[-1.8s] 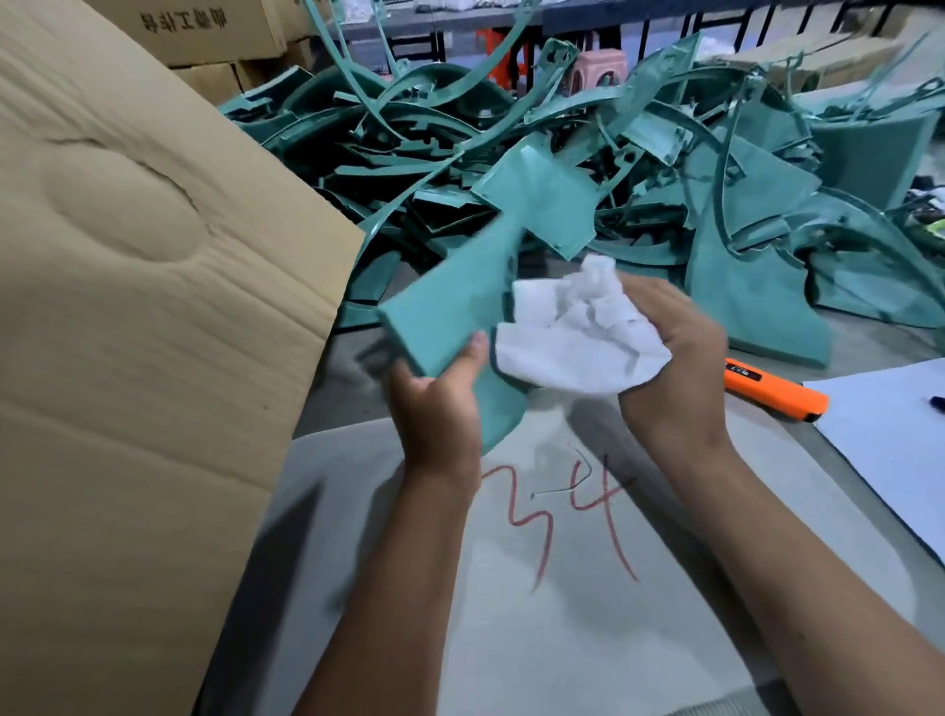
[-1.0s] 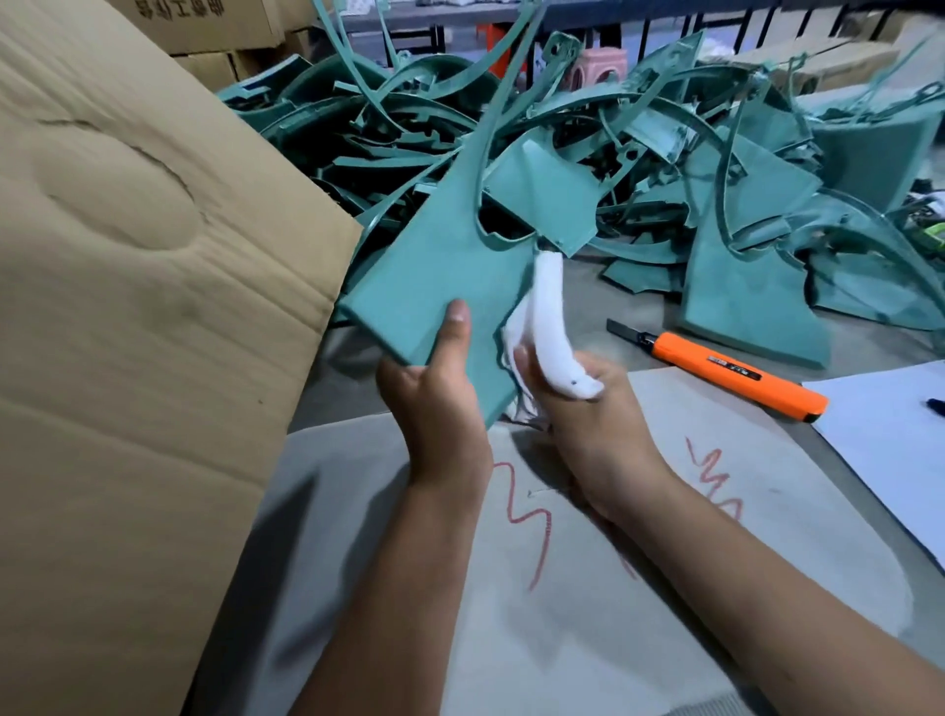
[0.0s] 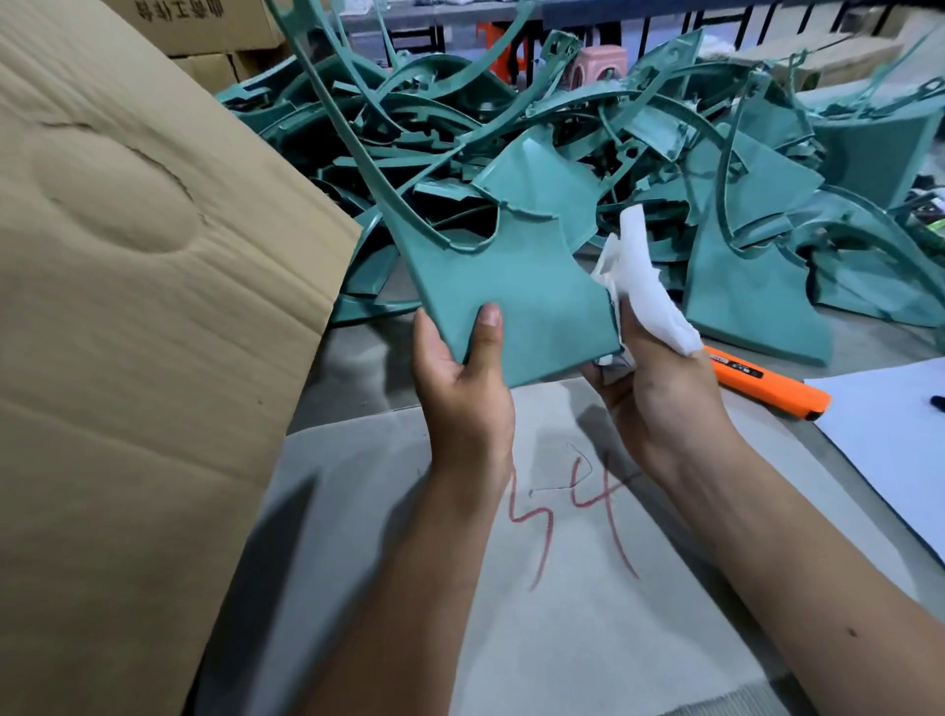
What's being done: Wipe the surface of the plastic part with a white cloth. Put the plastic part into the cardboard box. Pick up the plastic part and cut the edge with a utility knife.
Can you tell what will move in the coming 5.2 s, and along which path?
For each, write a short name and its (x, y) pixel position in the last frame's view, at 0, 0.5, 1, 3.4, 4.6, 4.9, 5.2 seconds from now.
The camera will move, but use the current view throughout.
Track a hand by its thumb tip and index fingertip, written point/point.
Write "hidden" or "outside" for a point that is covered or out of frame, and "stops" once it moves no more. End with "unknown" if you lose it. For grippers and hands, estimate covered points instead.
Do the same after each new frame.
teal plastic part with curved arm: (502, 288) (482, 267) (473, 306) hidden hidden hidden hidden
white cloth: (638, 292) (544, 373) (632, 317) (655, 338) stops
teal plastic part with curved arm: (540, 183) (540, 183) (540, 183) (540, 183) (550, 191) (527, 215) (508, 241)
left hand: (484, 315)/(470, 284) (456, 316)/(450, 291) (452, 345)/(435, 325) (70, 10)/outside (432, 257)/(469, 287) (470, 261)/(479, 271) (485, 288)/(481, 280)
right hand: (614, 273)/(595, 283) (517, 374)/(500, 349) (645, 353)/(645, 291) (289, 178)/(257, 163) (588, 247)/(584, 245) (541, 287)/(546, 294) (523, 294)/(540, 349)

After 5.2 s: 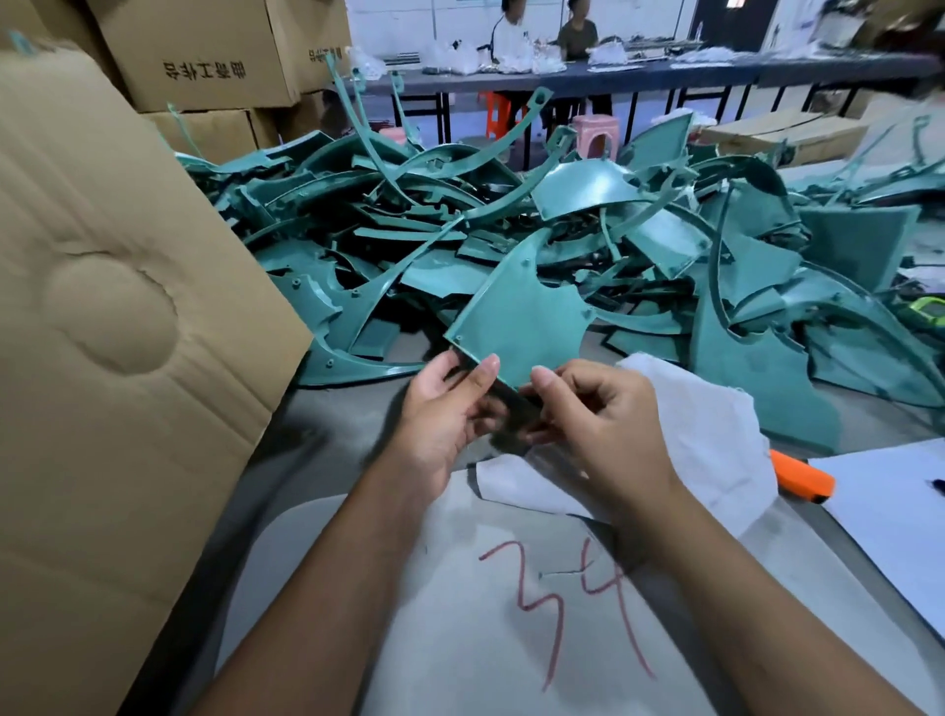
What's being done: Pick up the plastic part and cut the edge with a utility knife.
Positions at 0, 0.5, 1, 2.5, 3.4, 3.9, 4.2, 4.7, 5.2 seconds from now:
white cloth: (682, 443) (682, 443) (682, 443) (682, 443) (596, 501) (613, 503) (638, 494) (602, 485) (591, 526)
teal plastic part with curved arm: (520, 317) (472, 339) (497, 338) (539, 340) (495, 325) (509, 338) (516, 343) (453, 319) (421, 340)
orange utility knife: (797, 475) (797, 475) (797, 475) (797, 475) (797, 475) (797, 475) (797, 475) (639, 393) (706, 569)
left hand: (497, 361)/(491, 350) (428, 363)/(429, 329) (472, 377)/(452, 387) (483, 371)/(523, 346) (468, 365)/(469, 329) (475, 375)/(484, 344) (480, 386)/(482, 345) (419, 344)/(416, 314) (359, 336)/(409, 320)
right hand: (535, 372)/(551, 424) (633, 303)/(615, 326) (668, 215)/(656, 242) (613, 357)/(622, 360) (544, 465)/(548, 449) (552, 411)/(579, 420) (652, 426)/(668, 425) (595, 379)/(608, 391) (580, 469)/(568, 445)

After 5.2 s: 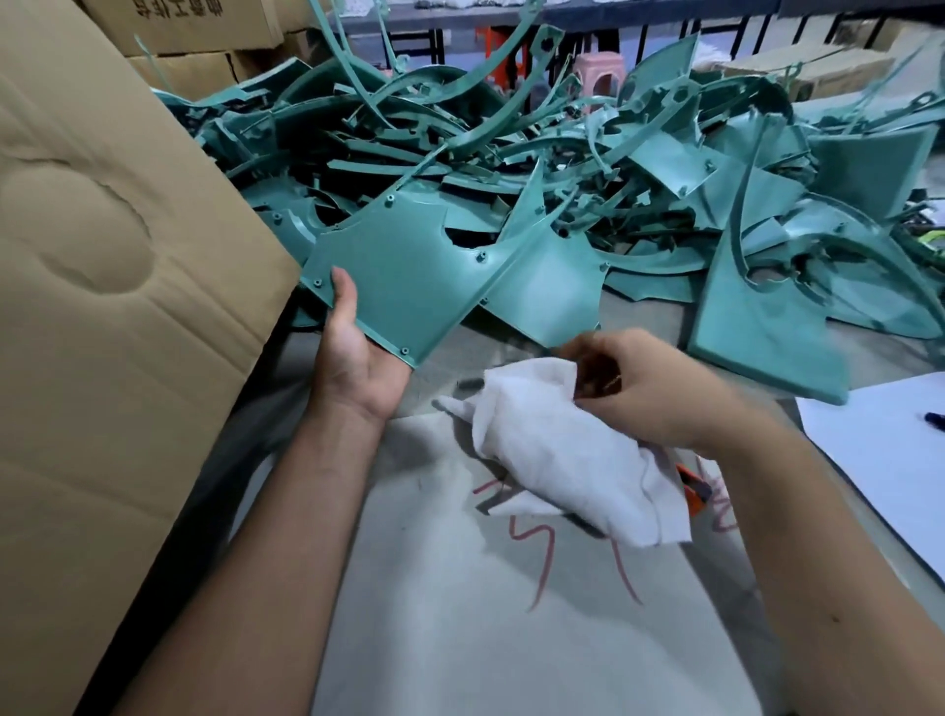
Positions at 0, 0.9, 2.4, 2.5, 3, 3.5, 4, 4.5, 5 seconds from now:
white cloth: (576, 450) (548, 474) stops
teal plastic part with curved arm: (406, 273) (440, 268) (463, 290) (447, 288) (448, 287) (464, 291) (449, 285) (439, 295) (464, 345)
orange utility knife: (687, 487) (494, 349) (703, 277) (753, 275) (537, 339) (595, 306) (731, 275) (627, 288) (585, 332)
left hand: (344, 272)/(396, 258) (398, 276)/(442, 260) (426, 291)/(450, 288) (414, 288)/(437, 288) (414, 293)/(437, 282) (431, 302)/(449, 290) (404, 282)/(427, 277) (421, 319)/(408, 280) (461, 350)/(459, 328)
right hand: (569, 401)/(558, 380) (499, 354)/(504, 339) (688, 256)/(687, 314) (746, 252)/(734, 312) (523, 336)/(546, 352) (578, 297)/(598, 332) (710, 255)/(714, 315) (605, 291)/(608, 312) (556, 334)/(579, 356)

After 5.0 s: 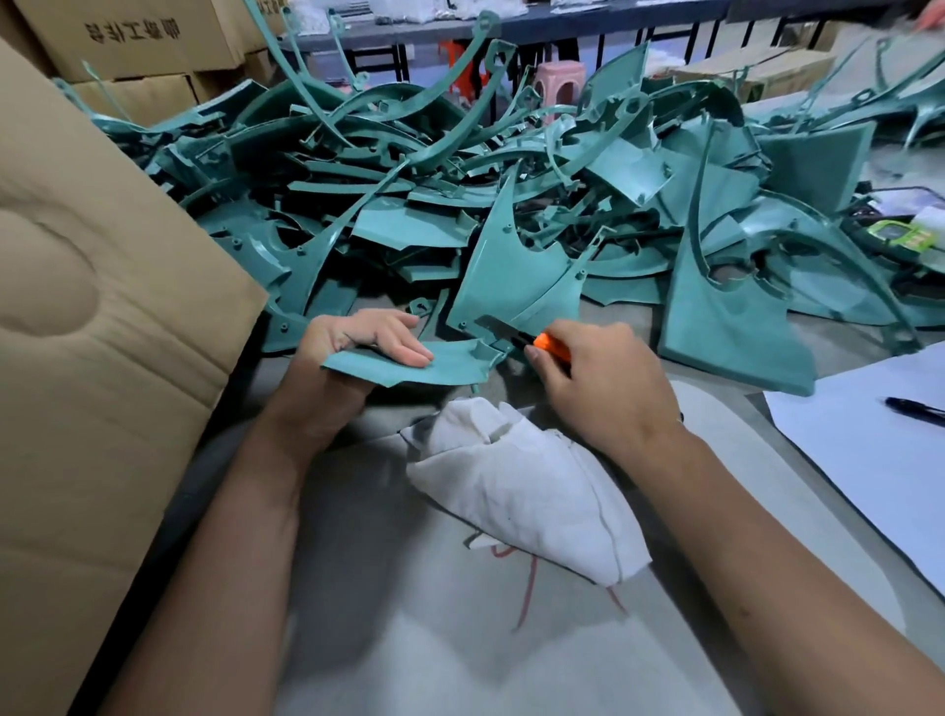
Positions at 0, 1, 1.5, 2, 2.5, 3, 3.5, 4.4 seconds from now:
teal plastic part with curved arm: (436, 362) (450, 379) (444, 375) (447, 378) (442, 383) (442, 386) (437, 386) (429, 377)
orange utility knife: (549, 345) (594, 344) (674, 301) (655, 318) (567, 372) (546, 379) (552, 370) (577, 350)
left hand: (431, 368)/(430, 345) (460, 370)/(442, 366) (437, 358)/(437, 367) (443, 360)/(443, 363) (431, 373)/(423, 381) (421, 385)/(429, 363) (421, 377)/(425, 359) (402, 374)/(409, 378)
right hand: (528, 343)/(553, 364) (577, 338)/(588, 352) (669, 291)/(672, 276) (656, 316)/(652, 303) (562, 376)/(553, 364) (536, 387)/(540, 391) (530, 377)/(530, 377) (554, 359)/(546, 361)

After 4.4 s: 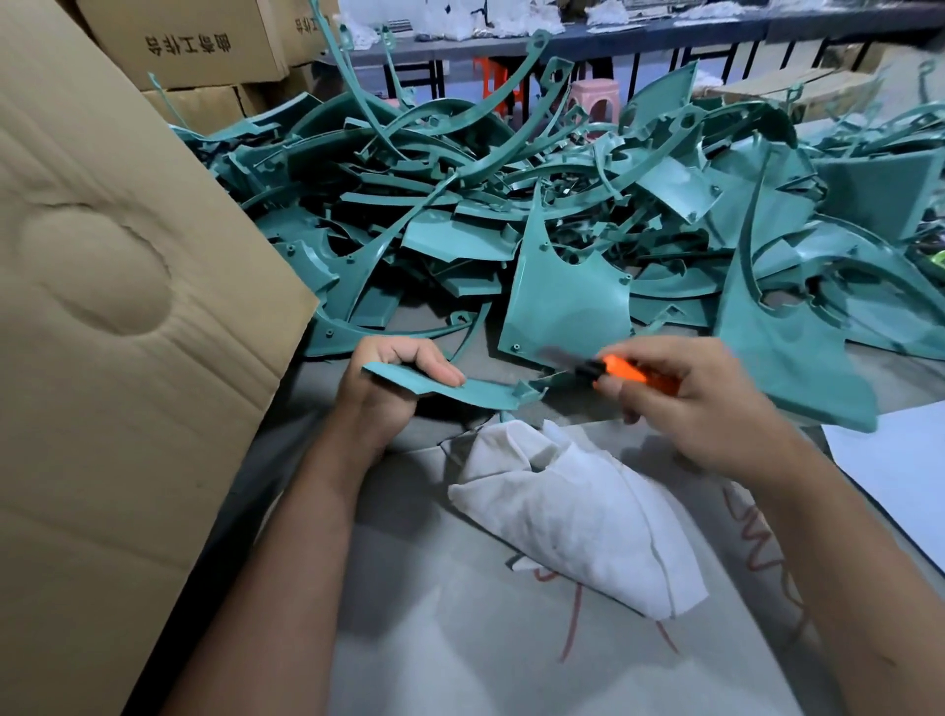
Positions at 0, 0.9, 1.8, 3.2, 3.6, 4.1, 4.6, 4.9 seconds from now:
teal plastic part with curved arm: (472, 391) (476, 356) (473, 357) (535, 358) (541, 344) (516, 283) (536, 313) (548, 320)
orange utility knife: (628, 372) (614, 366) (612, 371) (611, 360) (617, 357) (689, 329) (606, 364) (654, 337)
left hand: (443, 386)/(454, 391) (447, 352)/(455, 337) (441, 361)/(455, 341) (545, 385)/(532, 397) (540, 360)/(514, 395) (467, 328)/(477, 305) (497, 346)/(504, 333) (517, 342)/(512, 361)
right hand: (602, 379)/(594, 381) (593, 360)/(601, 374) (591, 367)/(589, 374) (584, 343)/(584, 347) (588, 348)/(599, 369) (663, 306)/(663, 335) (580, 350)/(586, 369) (633, 320)/(635, 339)

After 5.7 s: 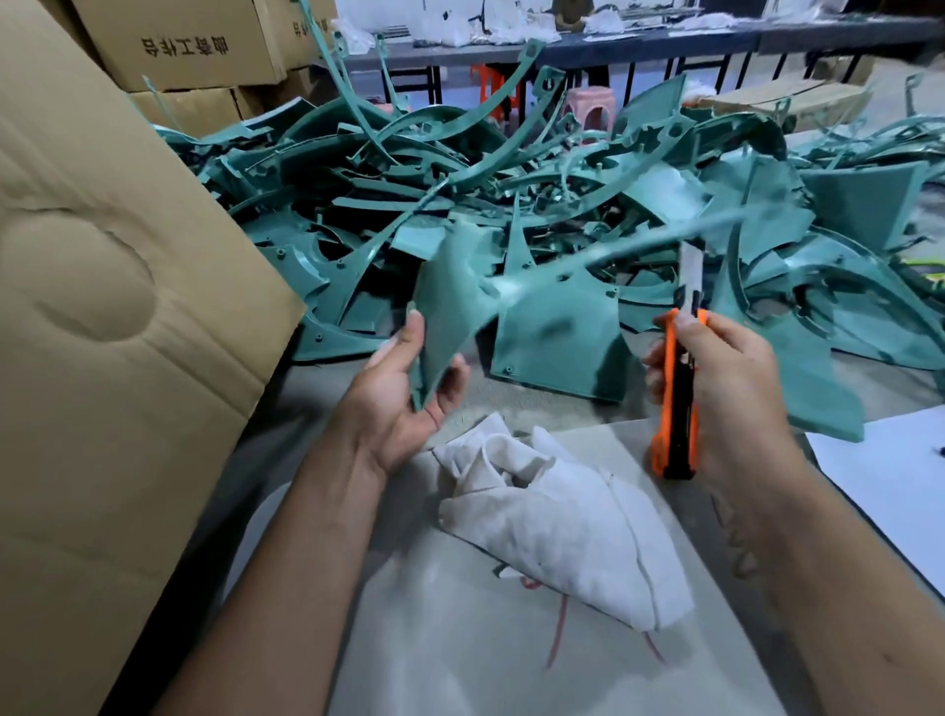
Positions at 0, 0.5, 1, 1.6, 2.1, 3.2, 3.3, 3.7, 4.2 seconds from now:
teal plastic part with curved arm: (461, 295) (485, 431) (458, 452) (470, 455) (495, 420) (589, 268) (601, 291) (655, 211) (643, 288)
orange utility knife: (681, 376) (591, 397) (592, 386) (616, 365) (640, 338) (675, 378) (677, 379) (701, 368) (699, 394)
left hand: (427, 314)/(460, 318) (472, 363)/(497, 384) (474, 377)/(493, 414) (497, 369)/(502, 410) (474, 375)/(496, 382) (558, 429)/(579, 426) (564, 499)/(590, 470) (466, 296)/(548, 334) (452, 313)/(468, 339)
right hand: (677, 314)/(658, 332) (564, 380)/(578, 412) (574, 379)/(588, 408) (590, 353)/(613, 385) (604, 330)/(632, 366) (660, 301)/(644, 277) (648, 315)/(630, 286) (675, 305)/(698, 277) (653, 338)/(677, 338)

